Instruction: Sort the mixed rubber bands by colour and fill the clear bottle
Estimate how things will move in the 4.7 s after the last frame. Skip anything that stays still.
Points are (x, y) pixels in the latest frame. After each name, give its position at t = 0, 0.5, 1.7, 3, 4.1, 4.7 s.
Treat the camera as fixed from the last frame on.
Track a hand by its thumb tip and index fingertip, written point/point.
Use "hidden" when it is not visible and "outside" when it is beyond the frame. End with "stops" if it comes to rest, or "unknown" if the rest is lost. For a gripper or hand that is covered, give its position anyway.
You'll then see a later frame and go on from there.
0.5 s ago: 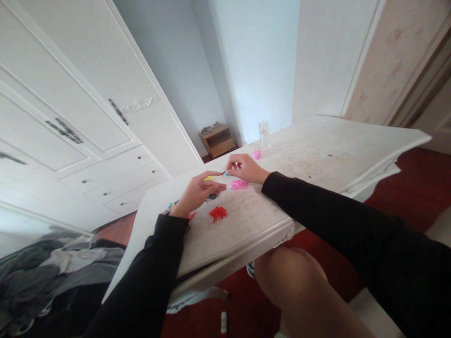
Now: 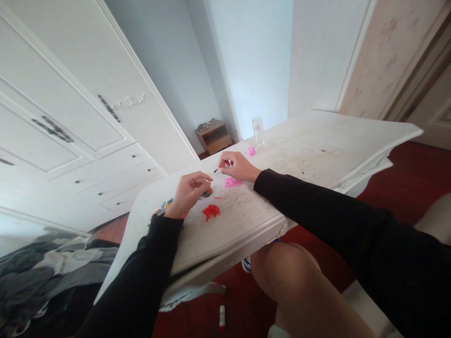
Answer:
black rubber band: (216, 170) (206, 179) hidden hidden hidden hidden
small bunch of mixed rubber bands: hidden hidden hidden hidden (159, 195) (189, 183)
left hand: (213, 184)/(212, 182) (205, 181)/(205, 182) (176, 185)/(175, 186) (163, 216)/(162, 214) (161, 186)/(163, 183) (197, 172)/(203, 171)
right hand: (221, 170)/(222, 170) (214, 187)/(218, 185) (219, 178)/(228, 179) (217, 180)/(229, 181) (218, 179)/(230, 181) (215, 171)/(218, 173)

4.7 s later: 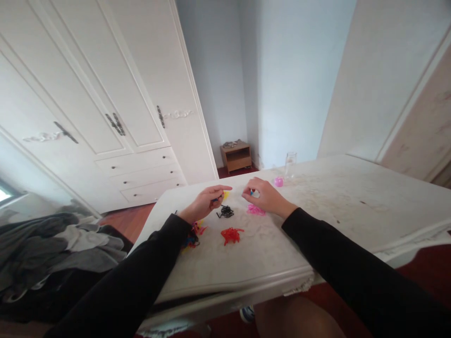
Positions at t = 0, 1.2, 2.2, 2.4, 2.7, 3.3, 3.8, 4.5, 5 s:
left hand: (226, 192)/(230, 191) (226, 192)/(226, 198) (228, 195)/(220, 205) (227, 195)/(218, 203) (221, 191)/(215, 198) (227, 194)/(217, 203) (229, 197)/(223, 200) (216, 193)/(214, 194) (218, 186)/(219, 193)
right hand: (242, 195)/(245, 198) (222, 204)/(225, 202) (229, 194)/(230, 196) (229, 192)/(231, 195) (228, 197)/(229, 199) (225, 197)/(225, 195) (228, 195)/(228, 197) (230, 192)/(230, 193) (230, 194)/(231, 198)

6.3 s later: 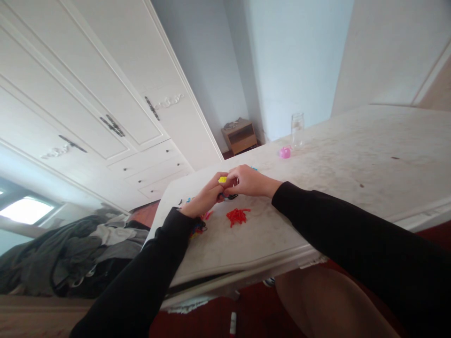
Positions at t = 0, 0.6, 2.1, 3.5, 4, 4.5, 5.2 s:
left hand: (228, 191)/(231, 180) (229, 186)/(228, 185) (230, 178)/(222, 186) (226, 177)/(226, 186) (214, 171)/(225, 175) (221, 178)/(228, 180) (228, 193)/(234, 183)
right hand: (227, 192)/(229, 193) (230, 180)/(232, 182) (230, 177)/(231, 178) (221, 182)/(225, 180) (228, 215)/(230, 211) (224, 194)/(223, 189) (228, 188)/(232, 189)

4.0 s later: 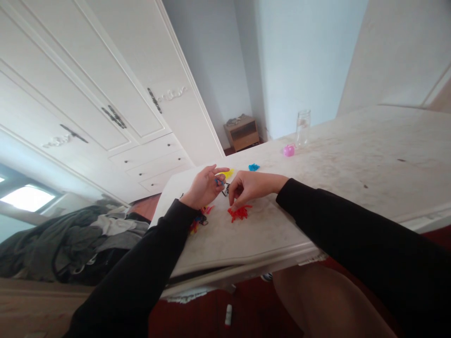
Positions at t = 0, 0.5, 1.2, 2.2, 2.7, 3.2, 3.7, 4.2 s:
small bunch of mixed rubber bands: (220, 182) (223, 184) (226, 189) hidden hidden hidden hidden hidden
left hand: (217, 166)/(228, 170) (224, 173)/(231, 175) (231, 188)/(237, 178) (242, 190)/(249, 191) (248, 202)/(255, 207) (234, 202)/(235, 202) (237, 206)/(236, 207) (236, 186)/(233, 190)
right hand: (230, 210)/(232, 206) (226, 189)/(225, 184) (230, 183)/(234, 184) (257, 172)/(264, 173) (251, 171)/(260, 174) (251, 172)/(260, 174) (250, 173)/(259, 175) (231, 186)/(234, 183)

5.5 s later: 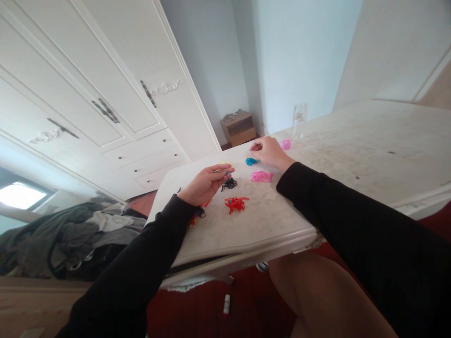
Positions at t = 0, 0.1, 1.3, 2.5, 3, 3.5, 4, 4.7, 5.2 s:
blue rubber band: hidden hidden (225, 178) (249, 151) hidden hidden hidden hidden hidden
blue rubber band: hidden hidden hidden hidden (233, 162) (237, 157) (256, 157) hidden hidden
left hand: (228, 174)/(230, 167) (228, 175)/(230, 168) (217, 158)/(234, 168) (233, 190)/(228, 190) (226, 167)/(224, 169) (226, 166)/(222, 168) (218, 160)/(215, 163) (184, 191)/(182, 192) (194, 201)/(194, 200)
right hand: (250, 154)/(251, 154) (249, 152)/(250, 153) (231, 177)/(225, 179) (253, 155)/(253, 154) (234, 161)/(238, 163) (243, 159)/(243, 159) (261, 155)/(261, 155) stops

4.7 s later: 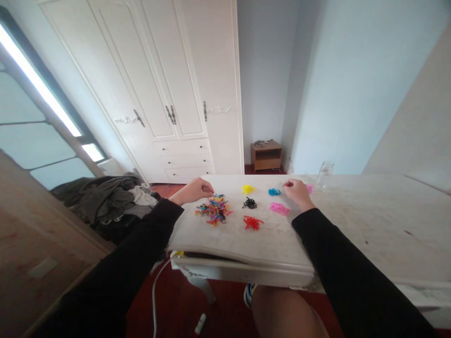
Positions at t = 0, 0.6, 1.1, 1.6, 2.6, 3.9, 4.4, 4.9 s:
small bunch of dark rubber bands: hidden hidden hidden (215, 198) (233, 184) (251, 190) (244, 188) (247, 191)
left hand: (217, 197)/(214, 197) (220, 207)/(220, 207) (220, 203)/(221, 202) (221, 201)/(219, 202) (241, 181)/(233, 184) (261, 186)/(252, 193) (253, 183)/(248, 189) (256, 185)/(251, 192)
right hand: (286, 188)/(284, 189) (285, 188)/(285, 190) (283, 189)/(282, 191) (282, 190)/(281, 191) (279, 189)/(277, 190) (260, 188)/(261, 191) (253, 199)/(254, 199) (255, 196)/(256, 199)

